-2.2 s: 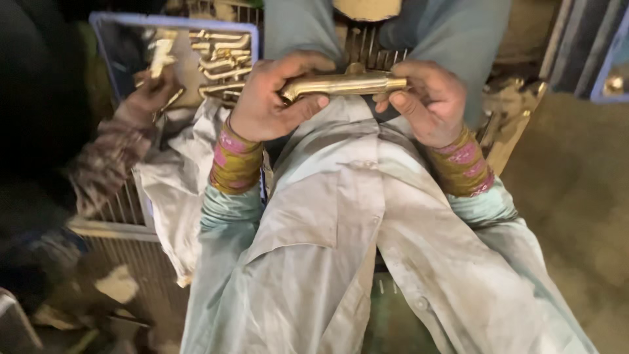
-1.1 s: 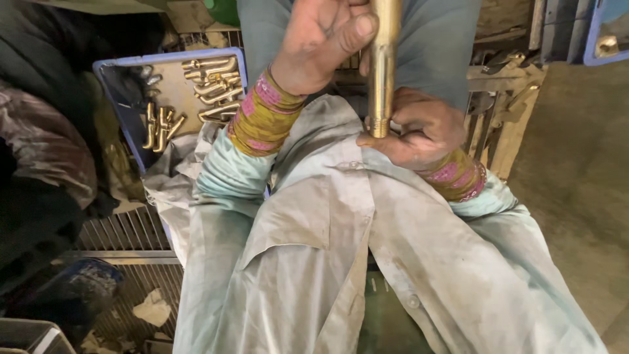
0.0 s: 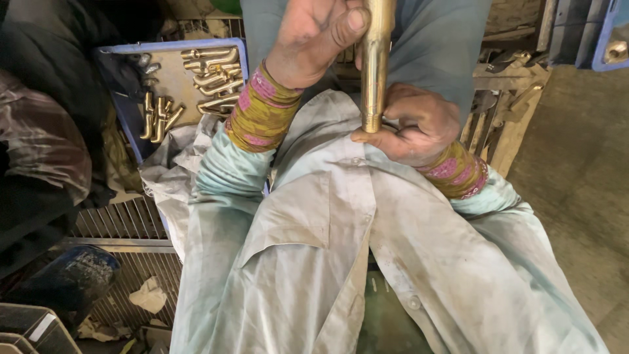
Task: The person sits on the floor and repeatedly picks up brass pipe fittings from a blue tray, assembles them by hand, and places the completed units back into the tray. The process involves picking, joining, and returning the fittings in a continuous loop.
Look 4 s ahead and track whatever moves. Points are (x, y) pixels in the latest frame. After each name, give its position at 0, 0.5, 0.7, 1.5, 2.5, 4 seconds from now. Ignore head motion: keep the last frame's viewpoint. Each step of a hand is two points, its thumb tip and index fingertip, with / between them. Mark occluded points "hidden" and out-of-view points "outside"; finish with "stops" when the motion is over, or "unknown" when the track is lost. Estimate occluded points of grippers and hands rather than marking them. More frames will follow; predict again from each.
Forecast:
brass pipe fitting with curved spout: (376, 41) (360, 48) (332, 48) (335, 69) (299, 51) outside
left hand: (359, 19)/(371, 24) (337, 25)/(348, 3) (304, 49)/(301, 15) (317, 33)/(326, 21) outside outside/(352, 6)
right hand: (354, 138)/(394, 110) (363, 130)/(394, 101) (383, 90)/(399, 62) (316, 84)/(310, 25) (355, 99)/(358, 63) outside

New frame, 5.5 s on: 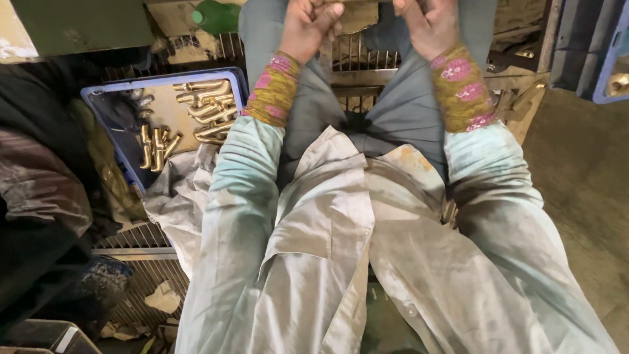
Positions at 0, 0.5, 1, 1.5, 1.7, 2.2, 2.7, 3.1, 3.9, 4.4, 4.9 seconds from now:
brass pipe fitting with curved spout: hidden outside (361, 2) (365, 2) outside (377, 85) (385, 123) (367, 111) (266, 79) (223, 108) hidden
left hand: (338, 7)/(337, 12) (337, 8)/(338, 13) (339, 9)/(334, 18) (334, 10)/(336, 12) (334, 2)/(336, 13) (333, 101)/(334, 62) (329, 152)/(324, 100) (313, 129)/(306, 87) (238, 84)/(244, 55) (211, 95)/(211, 94) (280, 188)/(280, 187)
right hand: outside/(400, 6) outside/(395, 2) outside outside outside (408, 102)/(428, 71) (419, 133)/(453, 94) (395, 133)/(425, 101) (327, 120)/(326, 96) (337, 109)/(336, 98) (331, 115)/(324, 91)

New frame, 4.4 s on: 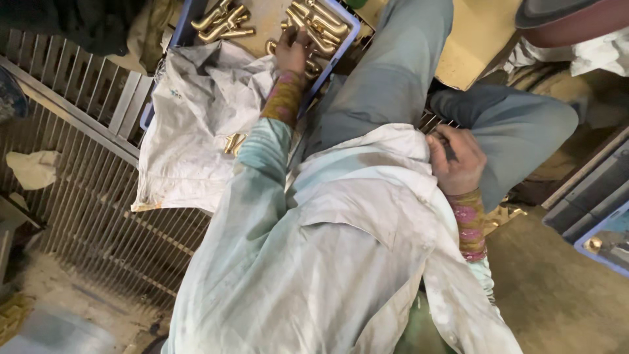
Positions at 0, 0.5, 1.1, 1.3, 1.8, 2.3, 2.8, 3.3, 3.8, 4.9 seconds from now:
brass pipe fitting with curved spout: hidden hidden hidden hidden (273, 172) (401, 94) (492, 131) (526, 142) (520, 137) (506, 131)
left hand: (302, 22)/(297, 20) (287, 149)/(285, 147) (252, 125)/(235, 112) (249, 125)/(242, 112) (282, 165)/(287, 161) (391, 85)/(415, 66) (499, 118)/(521, 110) (552, 126)/(547, 142) (541, 122)/(531, 135) (510, 108)/(517, 126)
right hand: (430, 137)/(439, 128) (425, 138)/(431, 115) (419, 172)/(413, 140) (430, 152)/(427, 127) (421, 147)/(422, 125) (399, 165)/(395, 150) (433, 185)/(445, 172) (446, 184)/(474, 176) (444, 175)/(479, 176) (451, 163)/(480, 174)

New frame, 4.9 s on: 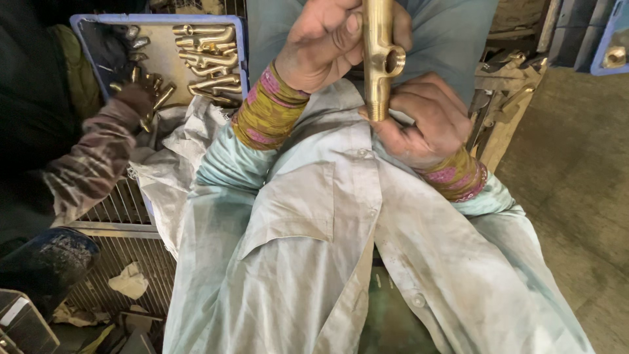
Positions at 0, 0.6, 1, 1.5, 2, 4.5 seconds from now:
brass pipe fitting with curved spout: (378, 41) (374, 42) (390, 90) (388, 55) (400, 91) outside
left hand: (351, 23)/(386, 28) (342, 26)/(374, 13) (337, 100)/(364, 64) (372, 85)/(385, 40) (350, 98)/(366, 50) outside
right hand: (361, 104)/(391, 98) (366, 108)/(397, 90) (427, 92)/(416, 67) (402, 125)/(417, 53) (428, 130)/(442, 88) (435, 12)/(441, 0)

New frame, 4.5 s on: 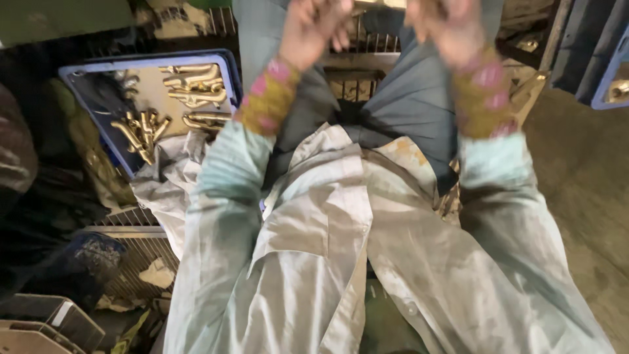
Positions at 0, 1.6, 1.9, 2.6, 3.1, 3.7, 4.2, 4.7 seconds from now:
brass pipe fitting with curved spout: (383, 2) hidden hidden (369, 109) (360, 117) (383, 49) hidden hidden
left hand: (345, 6)/(346, 17) (337, 1)/(347, 3) outside/(344, 12) (329, 97)/(353, 72) (333, 120)/(345, 80) (339, 54)/(346, 41) (333, 2)/(343, 8) (334, 4)/(337, 17)

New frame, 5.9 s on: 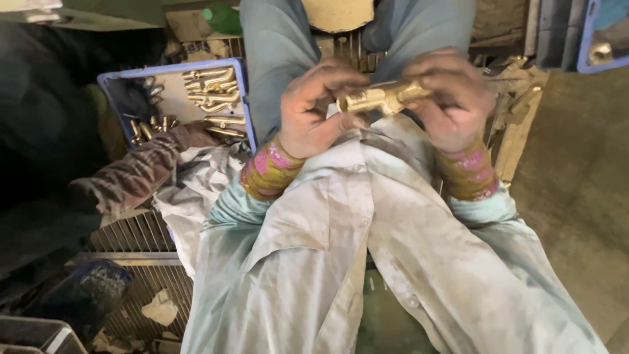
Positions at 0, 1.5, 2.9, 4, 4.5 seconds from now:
brass pipe fitting with curved spout: (388, 96) (368, 93) (366, 95) (234, 102) hidden
left hand: (364, 122)/(362, 81) (348, 74)/(372, 17) (344, 57)/(368, 32) (234, 90)/(215, 97) (294, 189)/(296, 193)
right hand: (404, 97)/(422, 79) (360, 149)/(365, 162) (352, 153)/(367, 162) (352, 117)/(354, 103) (348, 112)/(349, 101)

